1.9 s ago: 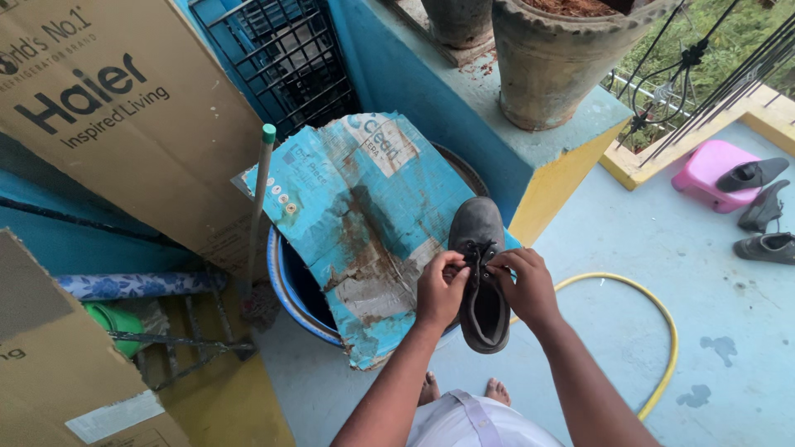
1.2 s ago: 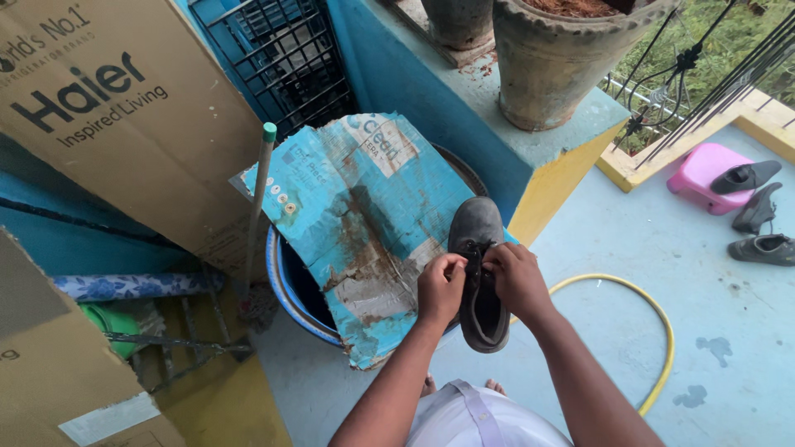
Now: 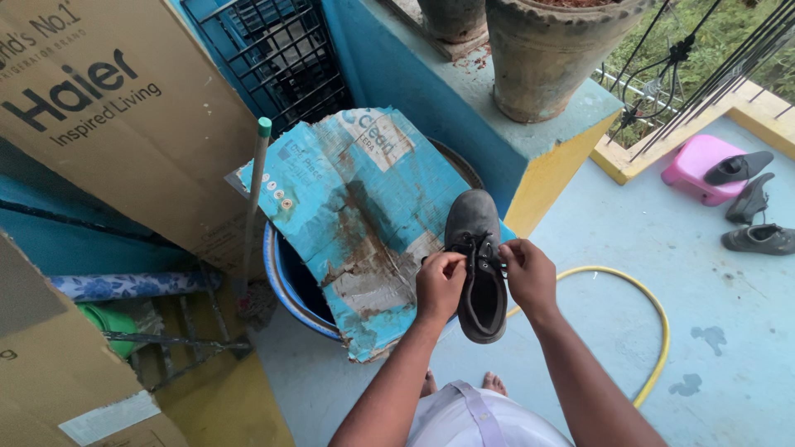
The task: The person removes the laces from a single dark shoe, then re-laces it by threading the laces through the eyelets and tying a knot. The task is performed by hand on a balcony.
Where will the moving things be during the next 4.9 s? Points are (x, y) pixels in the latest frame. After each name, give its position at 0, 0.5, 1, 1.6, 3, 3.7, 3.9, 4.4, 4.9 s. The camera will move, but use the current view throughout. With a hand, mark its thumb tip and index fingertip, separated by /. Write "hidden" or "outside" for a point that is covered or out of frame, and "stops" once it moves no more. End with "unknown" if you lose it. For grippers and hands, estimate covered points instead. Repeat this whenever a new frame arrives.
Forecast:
black shoelace: (475, 251) (471, 250) (469, 252) (468, 251) (462, 253) (433, 257) (422, 256) (415, 257) (432, 267)
left hand: (462, 264)/(460, 258) (457, 262)/(456, 258) (458, 261)/(457, 258) (453, 260)/(454, 258) (446, 247)/(446, 247) (414, 239)/(424, 239) (396, 241)/(413, 226) (377, 242)/(386, 238) (419, 253)/(427, 257)
right hand: (503, 249)/(503, 248) (496, 257)/(494, 251) (489, 262)/(485, 255) (502, 259)/(489, 246) (487, 283)/(489, 250) (495, 265)/(507, 251) (491, 269)/(503, 254) (475, 271)/(484, 246) (466, 273)/(448, 258)

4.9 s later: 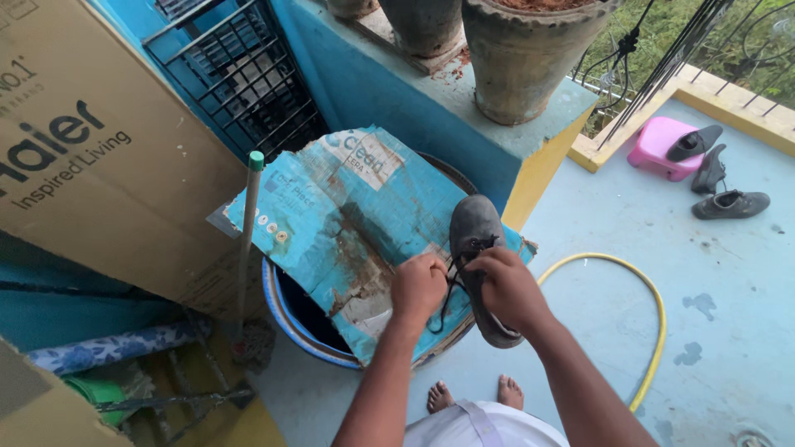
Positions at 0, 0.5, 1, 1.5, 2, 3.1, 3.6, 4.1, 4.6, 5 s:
dark leather shoe: (483, 269) (484, 272) (489, 277) (495, 283) (487, 271) stops
black shoelace: (450, 278) (463, 264) (507, 257) (534, 252) (514, 257) (496, 249) (507, 249) (497, 244) (506, 245) (500, 251)
left hand: (434, 266)/(443, 269) (455, 278)/(451, 276) (508, 254)/(504, 257) (522, 250)/(520, 229) (507, 284)/(475, 246) (499, 259)/(495, 254) (515, 255)/(509, 254) (517, 258)/(516, 254) (515, 253)/(512, 246) (497, 257)/(498, 254)
right hand: (489, 279)/(468, 266) (514, 269)/(503, 253) (503, 289)/(512, 253) (541, 276)/(526, 267) (557, 251)/(547, 245) (518, 273)/(520, 257) (521, 258)/(521, 255) (527, 251)/(518, 255) (521, 262)/(515, 236) (513, 255)/(509, 247)

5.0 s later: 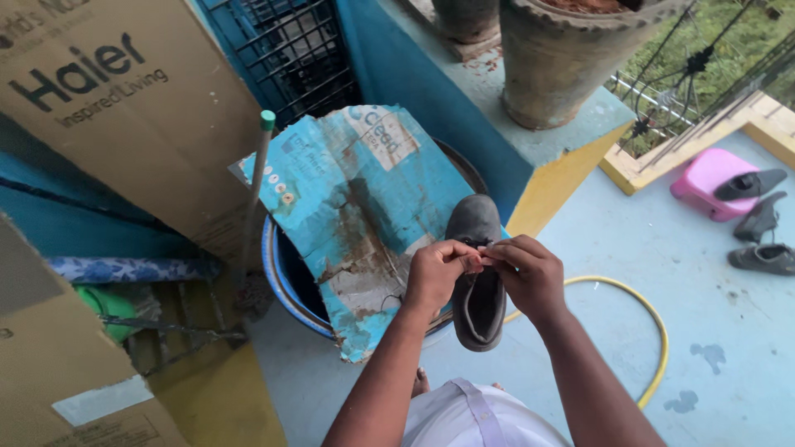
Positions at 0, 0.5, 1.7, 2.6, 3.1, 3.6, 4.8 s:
black shoelace: (479, 252) (411, 282) (392, 292) (373, 280) (390, 291) (407, 303) (406, 301)
left hand: (478, 258)/(479, 256) (405, 270)/(410, 261) (343, 239)/(343, 238) (329, 240)/(325, 222) (341, 231)/(337, 227) (382, 238)/(381, 239) (379, 252)/(386, 239)
right hand: (489, 258)/(486, 249) (409, 244)/(415, 249) (352, 240)/(351, 235) (356, 227)/(352, 218) (361, 227)/(361, 224) (390, 249)/(395, 243) (392, 247)/(395, 246)

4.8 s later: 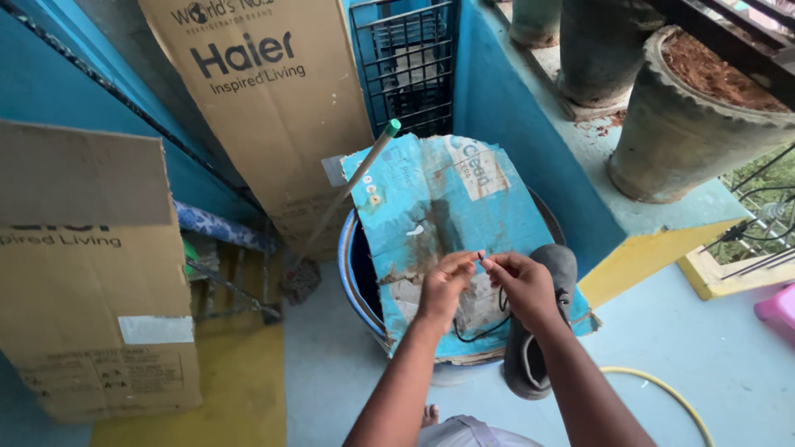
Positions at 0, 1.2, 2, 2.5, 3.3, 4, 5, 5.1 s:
black shoelace: (484, 317) (492, 318) (511, 318) (510, 325) (509, 327) (500, 325) stops
left hand: (473, 265)/(480, 256) (576, 301)/(575, 294) (593, 318)/(593, 314) (588, 319)/(589, 316) (592, 319)/(588, 315) (578, 315)/(580, 300) (571, 314)/(573, 308) (572, 315)/(573, 309)
right hand: (485, 264)/(485, 264) (586, 312)/(584, 309) (598, 323)/(591, 322) (594, 323)/(584, 322) (604, 323)/(586, 321) (574, 324)/(580, 317) (584, 324)/(589, 321) (585, 324)/(589, 322)

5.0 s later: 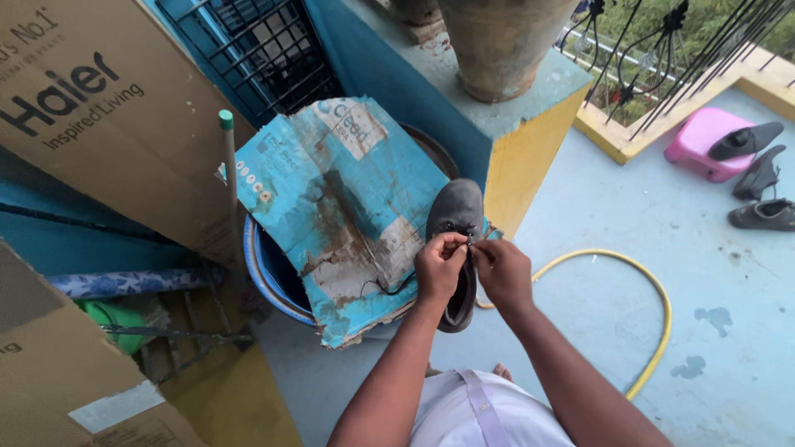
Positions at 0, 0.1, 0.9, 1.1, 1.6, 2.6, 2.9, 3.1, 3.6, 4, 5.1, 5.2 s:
black shoelace: (401, 284) (400, 285) (398, 288) (398, 288) (401, 286) (460, 246) stops
left hand: (464, 245)/(464, 239) (465, 246)/(464, 240) (467, 248)/(466, 240) (466, 248)/(466, 239) (468, 250)/(468, 241) (459, 254)/(456, 246) (463, 258)/(457, 245) (463, 261)/(457, 244) (463, 261)/(460, 246) (460, 261)/(457, 245) (462, 261)/(452, 244) (461, 260)/(448, 243)

